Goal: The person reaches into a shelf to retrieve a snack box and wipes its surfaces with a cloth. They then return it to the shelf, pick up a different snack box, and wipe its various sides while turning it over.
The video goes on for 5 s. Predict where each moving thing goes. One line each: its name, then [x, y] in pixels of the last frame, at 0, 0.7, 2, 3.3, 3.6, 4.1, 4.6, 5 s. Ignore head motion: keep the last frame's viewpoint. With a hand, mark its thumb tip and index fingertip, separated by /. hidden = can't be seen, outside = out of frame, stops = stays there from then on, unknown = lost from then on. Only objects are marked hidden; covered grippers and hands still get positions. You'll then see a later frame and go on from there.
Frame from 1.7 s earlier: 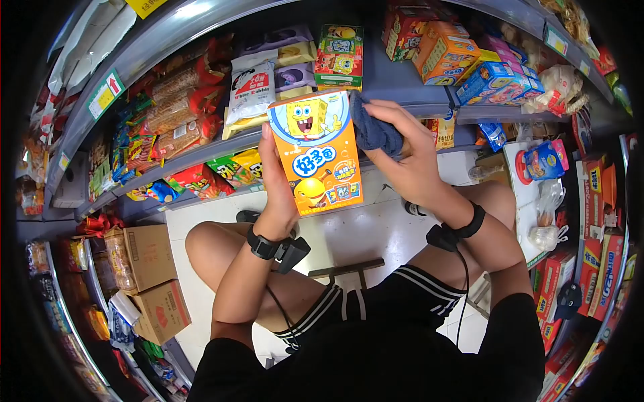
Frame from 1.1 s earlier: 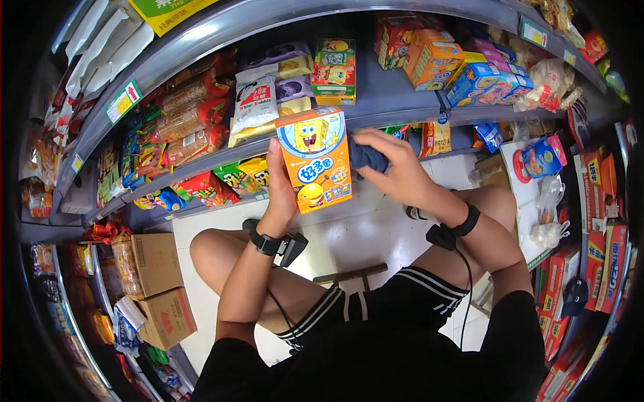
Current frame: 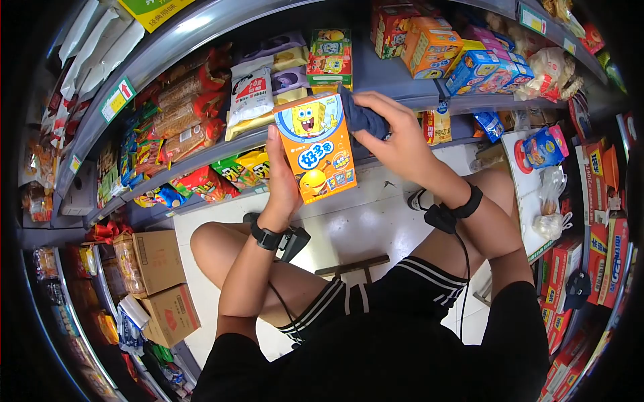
orange SpongeBob snack box: [317, 149] [306, 168] [302, 174] [301, 175] [301, 174] [304, 176] [305, 177] [304, 169]
dark blue cloth: [364, 118] [368, 163] [381, 175] [380, 175] [380, 175] [381, 175] [377, 174] [378, 162]
left hand: [265, 127]/[305, 113] [249, 144]/[294, 128] [220, 173]/[265, 149] [219, 174]/[264, 148] [221, 171]/[268, 146] [219, 175]/[264, 149] [221, 176]/[268, 149] [221, 164]/[268, 139]
right hand: [359, 134]/[354, 102] [368, 181]/[355, 149] [367, 191]/[358, 156] [368, 191]/[357, 156] [368, 189]/[358, 157] [369, 193]/[361, 150] [362, 188]/[351, 143] [366, 168]/[350, 125]

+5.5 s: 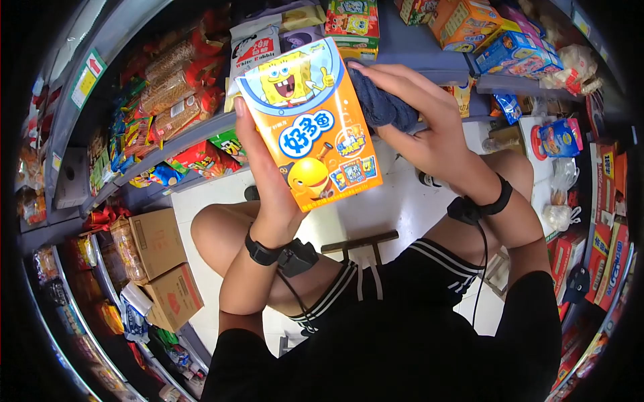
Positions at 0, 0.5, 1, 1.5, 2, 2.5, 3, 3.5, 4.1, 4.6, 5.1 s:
orange SpongeBob snack box: [309, 125] [314, 126] [299, 111] [328, 119] [321, 118] [342, 125] [327, 108] [355, 124] [348, 117] [347, 126] [305, 109]
dark blue cloth: [383, 105] [387, 103] [386, 142] [405, 102] [398, 111] [396, 109] [355, 189] [396, 91] [373, 161] [399, 85] [403, 74]
left hand: [234, 111]/[279, 78] [244, 108]/[284, 86] [234, 101]/[270, 79] [264, 90]/[328, 69] [304, 101]/[327, 94] [282, 101]/[352, 88] [265, 90]/[321, 69] [288, 97]/[356, 74] [299, 103]/[353, 78] [290, 104]/[333, 82] [275, 101]/[296, 80]
right hand: [381, 119]/[358, 69] [387, 120]/[363, 70] [390, 159]/[367, 120] [408, 125]/[388, 79] [404, 131]/[383, 84] [396, 133]/[381, 85] [370, 184]/[338, 179] [404, 109]/[386, 63] [390, 158]/[359, 147] [401, 104]/[386, 63] [405, 95]/[390, 51]

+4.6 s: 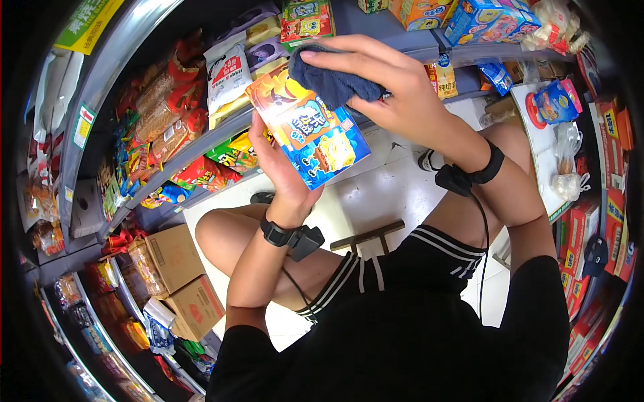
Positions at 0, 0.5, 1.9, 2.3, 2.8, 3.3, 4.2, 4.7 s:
orange SpongeBob snack box: [307, 125] [267, 117] [307, 106] [314, 105] [319, 91] [337, 117] [320, 121] [260, 116]
dark blue cloth: [334, 77] [341, 65] [366, 23] [360, 31] [306, 124] [329, 75] [341, 69] [318, 131]
left hand: [248, 115]/[289, 86] [236, 116]/[257, 92] [294, 108]/[294, 87] [308, 111]/[306, 91] [334, 133]/[318, 109] [342, 129]/[326, 101] [288, 94]/[317, 88] [228, 108]/[260, 88]
right hand: [347, 93]/[310, 61] [352, 85]/[319, 48] [367, 42]/outside [366, 49]/[341, 5] [330, 129]/[285, 112] [347, 91]/[309, 59] [342, 93]/[312, 51] [336, 142]/[290, 122]

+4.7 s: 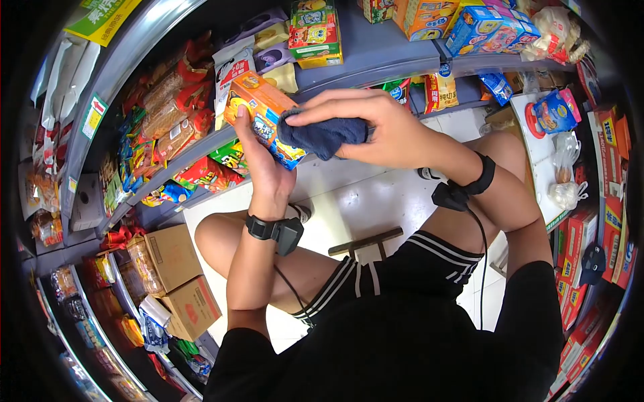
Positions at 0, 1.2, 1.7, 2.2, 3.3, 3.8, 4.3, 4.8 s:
orange SpongeBob snack box: [266, 119] [268, 118] [303, 111] [315, 112] [313, 116] [319, 133] [302, 127] [315, 134]
dark blue cloth: [322, 134] [342, 108] [363, 70] [350, 78] [360, 56] [348, 80] [325, 135] [311, 157]
left hand: [236, 109]/[267, 91] [231, 112]/[260, 89] [298, 101]/[283, 86] [321, 120]/[296, 95] [314, 118]/[276, 102] [276, 117]/[309, 98] [248, 108]/[294, 89] [254, 111]/[301, 90]
right hand: [338, 146]/[296, 125] [348, 125]/[317, 86] [351, 85]/[344, 39] [360, 92]/[332, 48] [348, 69]/[346, 37] [339, 92]/[333, 58] [346, 140]/[305, 123] [335, 155]/[295, 148]

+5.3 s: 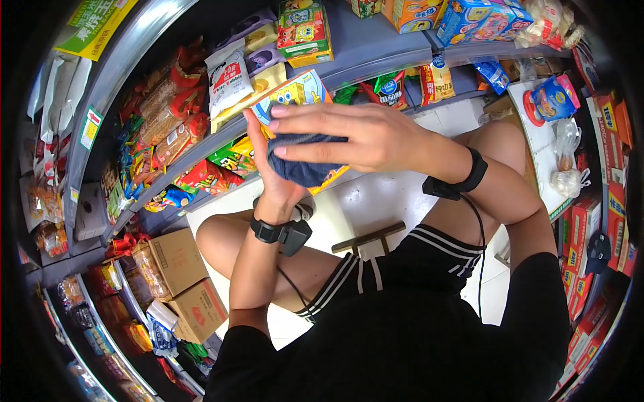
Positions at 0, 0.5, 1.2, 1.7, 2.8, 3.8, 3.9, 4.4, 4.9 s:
orange SpongeBob snack box: [302, 129] [306, 134] [290, 128] [282, 127] [267, 126] [286, 123] [281, 124] [273, 122] [292, 125]
dark blue cloth: [304, 159] [305, 138] [310, 147] [315, 125] [336, 73] [323, 90] [321, 93] stops
left hand: [236, 119]/[291, 98] [242, 119]/[289, 92] [229, 119]/[282, 82] [219, 122]/[262, 87] [209, 130]/[244, 88] [250, 108]/[275, 91] [245, 109]/[270, 92] [237, 109]/[259, 91] [263, 102]/[285, 90]
right hand: [323, 154]/[283, 152] [327, 136]/[285, 130] [339, 141]/[292, 142] [339, 128]/[292, 115] [340, 90]/[312, 59] [319, 108]/[299, 75] [320, 111]/[299, 79] [328, 116]/[300, 84] [331, 106]/[304, 74]

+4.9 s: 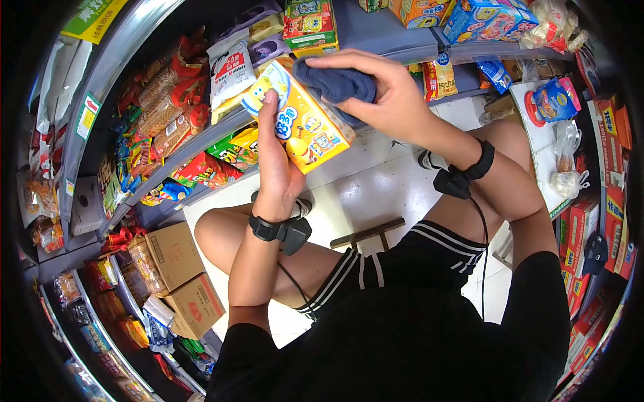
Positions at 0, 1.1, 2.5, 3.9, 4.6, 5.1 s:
orange SpongeBob snack box: [299, 116] [282, 115] [414, 190] [245, 54] [303, 6] [336, 2]
dark blue cloth: [336, 84] [332, 109] [376, 47] [357, 85] [344, 110] [335, 127]
left hand: [270, 91]/[292, 80] [251, 97]/[272, 85] [394, 165]/[390, 108] [217, 35]/[213, 36] outside [334, 57]/outside
right hand: [341, 97]/[315, 63] [348, 120]/[311, 94] [376, 63]/[360, 32] [362, 99]/[338, 70] [356, 121]/[330, 97] [348, 139]/[321, 119]

